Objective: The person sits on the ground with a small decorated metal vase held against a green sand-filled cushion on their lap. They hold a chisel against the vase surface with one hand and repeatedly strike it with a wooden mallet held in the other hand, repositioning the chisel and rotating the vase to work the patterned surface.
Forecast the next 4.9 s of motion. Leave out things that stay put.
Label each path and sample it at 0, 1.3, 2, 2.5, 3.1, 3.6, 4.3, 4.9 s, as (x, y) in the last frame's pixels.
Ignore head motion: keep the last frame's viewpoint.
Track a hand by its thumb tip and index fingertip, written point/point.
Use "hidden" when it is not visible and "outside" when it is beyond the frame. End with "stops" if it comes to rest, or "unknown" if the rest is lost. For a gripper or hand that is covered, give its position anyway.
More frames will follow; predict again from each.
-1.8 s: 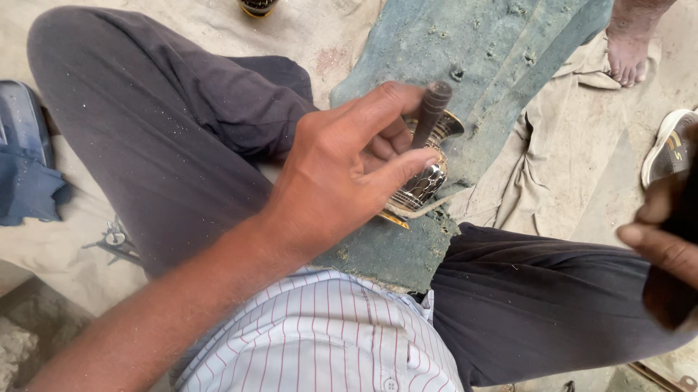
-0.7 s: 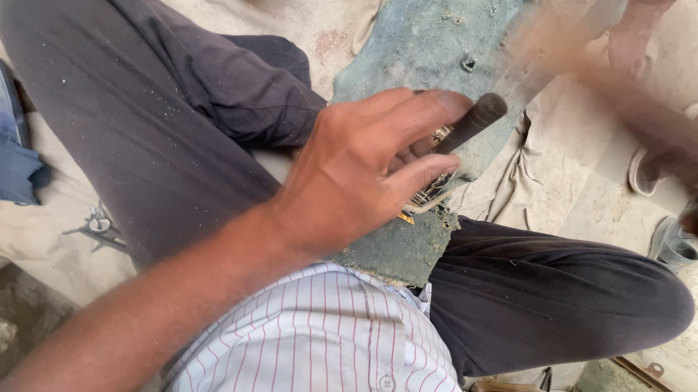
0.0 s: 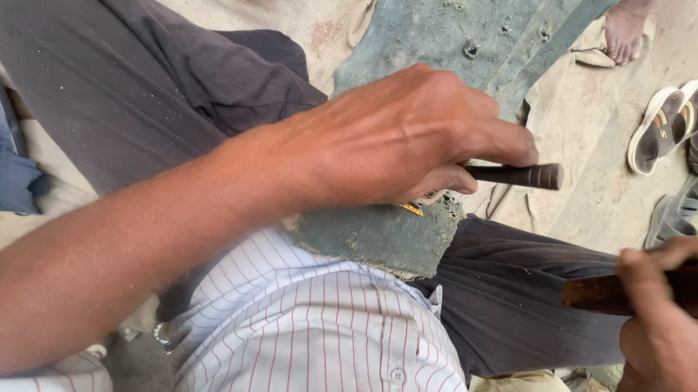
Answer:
metal chisel: (513, 175) (374, 122) (464, 123) (475, 141) (481, 145) (490, 149) (493, 144) (495, 144)
wooden mallet stick: (622, 294) (482, 191) (571, 253) (584, 146) (597, 206) (589, 248) (566, 170) (575, 174)
black and gold engraved vase: (423, 198) (414, 150) (427, 185) stops
left hand: (473, 189)/(526, 160) (365, 161)/(369, 115) (446, 165)/(474, 105) (452, 176)/(488, 120) (455, 177)/(499, 120) (461, 180)/(506, 126) (464, 174)/(515, 115) (467, 173)/(517, 112)
right hand: (620, 263)/(628, 261) (445, 242)/(442, 199) (528, 243)/(549, 231) (548, 228)/(562, 225) (555, 223)/(565, 224) (566, 223)/(575, 228) (559, 218)/(565, 226) (571, 213)/(583, 218)

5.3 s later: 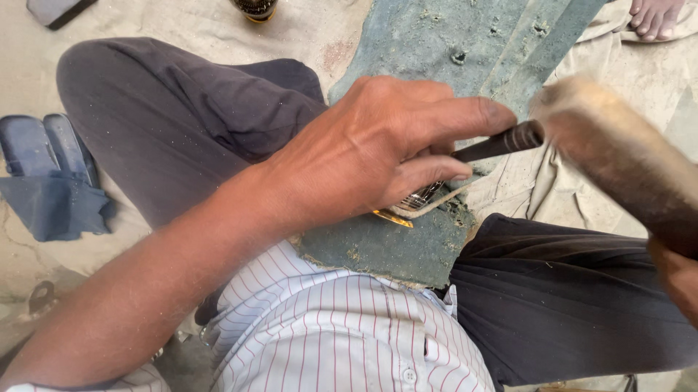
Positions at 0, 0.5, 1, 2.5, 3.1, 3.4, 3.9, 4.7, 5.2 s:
metal chisel: (496, 145) (493, 146) (475, 153) (491, 163) (491, 153) (489, 151) (488, 158) (488, 145) (485, 146)
wooden mallet stick: (630, 169) (668, 250) (688, 223) (621, 181) (655, 251) (677, 150) (659, 247) (656, 257) (682, 218)
left hand: (470, 179)/(514, 113) (463, 178)/(508, 116) (452, 188)/(474, 130) (467, 192)/(504, 137) (464, 185)/(506, 126) (460, 186)/(497, 130) (465, 192)/(503, 137) (458, 180)/(498, 120) (461, 182)/(492, 125)
right hand: (633, 215)/(641, 216) (634, 221)/(652, 233) (632, 224)/(646, 226) (624, 232)/(640, 228) (630, 231)/(664, 200) (634, 218)/(653, 215) (631, 220)/(645, 213) (638, 219)/(650, 209) (642, 208)/(650, 209)

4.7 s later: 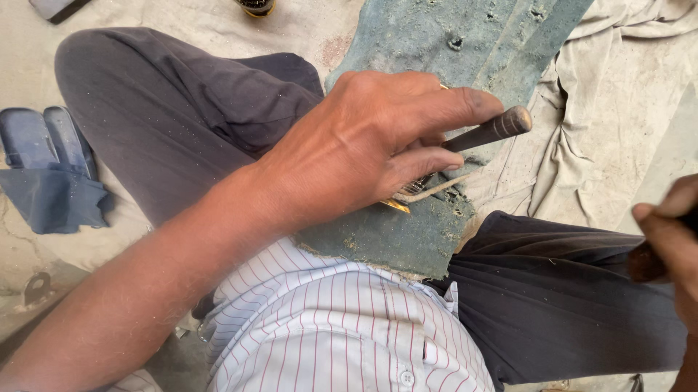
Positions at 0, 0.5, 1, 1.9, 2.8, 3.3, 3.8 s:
metal chisel: (485, 132) (482, 133) (485, 143) (479, 154) (481, 131) (483, 125) (466, 75)
wooden mallet stick: (660, 253) (685, 213) (659, 251) (641, 170) (697, 207) (697, 259) hidden
left hand: (456, 169)/(496, 106) (459, 171)/(489, 112) (455, 178)/(490, 118) (457, 178)/(496, 125) (463, 167)/(495, 102) (459, 164)/(477, 105) (440, 134)/(450, 39)
right hand: (641, 214)/(652, 203) (644, 203)/(653, 204) (638, 200)/(651, 185) (638, 218)/(671, 181) (643, 221)/(663, 188) (639, 222)/(662, 188) unknown

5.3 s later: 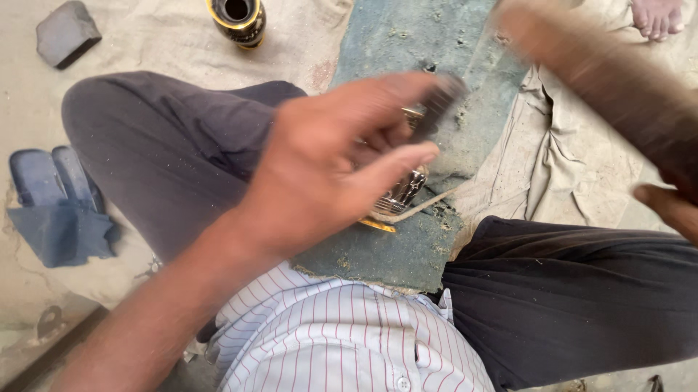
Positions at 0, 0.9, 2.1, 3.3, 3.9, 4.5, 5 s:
metal chisel: (432, 112) (334, 141) (462, 134) (481, 143) (446, 142) (449, 174) (457, 181)
wooden mallet stick: (616, 87) (493, 162) (681, 136) outside (646, 254) (668, 315) (616, 237)
black and gold engraved vase: (401, 183) (385, 168) (401, 172) stops
left hand: (431, 151)/(440, 82) (336, 174)/(334, 127) (435, 174)/(477, 107) (445, 179)/(498, 115) (435, 181)/(459, 117) (434, 206)/(460, 149) (439, 202)/(472, 155)
right hand: (612, 194)/(628, 165) (451, 231)/(450, 181) (621, 262)/(641, 268) (681, 274)/outside (593, 264)/(615, 223) (596, 310)/(624, 289) (689, 309)/(667, 283)

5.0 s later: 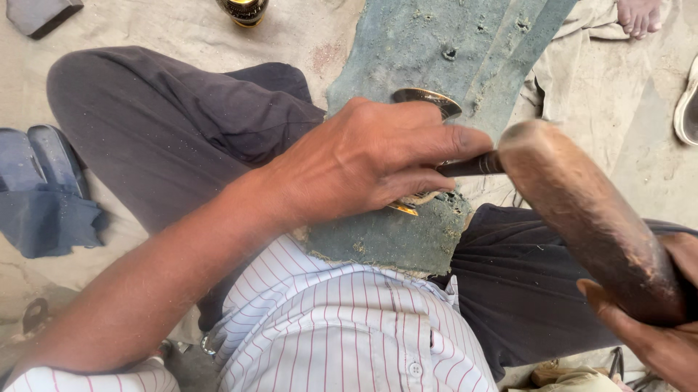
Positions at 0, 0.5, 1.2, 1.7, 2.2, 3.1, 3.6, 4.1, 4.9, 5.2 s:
metal chisel: (471, 167) (483, 173) (482, 182) (486, 161) (501, 175) (345, 120) (392, 73) (442, 103) (478, 154) (482, 157)
wooden mallet stick: (594, 223) (679, 288) (604, 246) (659, 300) (634, 282) (490, 172) (504, 166) (497, 173) (603, 263) (594, 215)
black and gold engraved vase: (420, 158) (420, 158) (420, 158) (420, 158) (420, 158) (393, 153) (398, 152) (406, 195) stops
left hand: (450, 187)/(488, 141) (456, 196)/(508, 150) (451, 199)/(500, 164) (459, 190)/(496, 147) (484, 198)/(555, 157) (346, 150)/(347, 100) (391, 91)/(408, 73) (425, 128)/(446, 96) (465, 173)/(502, 135) (459, 177)/(494, 138)
right hand: (656, 287)/(639, 264) (654, 286)/(627, 270) (586, 290)/(606, 289) (583, 287)/(610, 301) (540, 303)/(558, 299) (443, 229)/(448, 183) (462, 194)/(471, 161) (450, 214)/(460, 172) (525, 290)/(546, 290) (568, 309)/(577, 305)

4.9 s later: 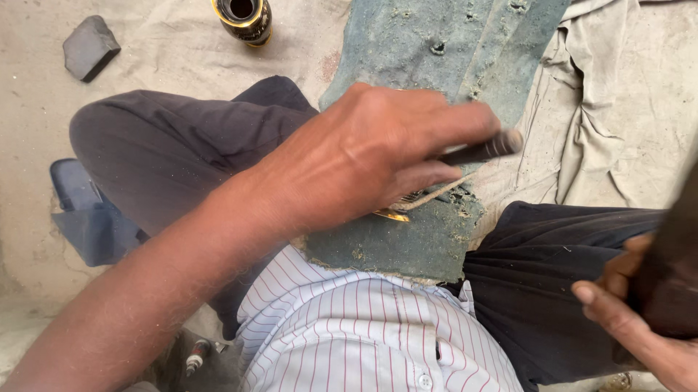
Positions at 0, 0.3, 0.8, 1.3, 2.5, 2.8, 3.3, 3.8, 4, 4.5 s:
metal chisel: (480, 151) (485, 154) (481, 154) (519, 123) (396, 111) (327, 32) (359, 99) (309, 58) (290, 42) (245, 5)
wooden mallet stick: (671, 267) (662, 209) (636, 210) (625, 334) (591, 42) (688, 192) (644, 107) (586, 174) (589, 214) (643, 132)
black and gold engraved vase: (401, 200) (401, 200) (401, 200) (401, 200) (401, 200) (401, 200) (373, 167) (194, 68) (208, 63) hidden
black and gold engraved vase: (243, 17) (243, 17) (243, 17) (243, 17) (243, 17) (243, 17) (243, 17) (243, 17) (243, 17) (270, 28)
left hand: (469, 173)/(504, 129) (462, 178)/(496, 133) (463, 176)/(498, 133) (484, 157)/(528, 88) (416, 144)/(395, 101) (372, 68)/(357, 38) (361, 94)/(363, 85) (181, 13)/(176, 11) (220, 26)/(213, 7) outside
right hand: (572, 297)/(597, 298) (631, 320)/(644, 316) (661, 293)/(649, 287) (581, 297)/(586, 289) (630, 191)/(636, 179) (639, 137)/(650, 140) (615, 89)/(651, 21) (581, 106)/(583, 106) (585, 117)/(600, 106) (586, 144)/(616, 107)

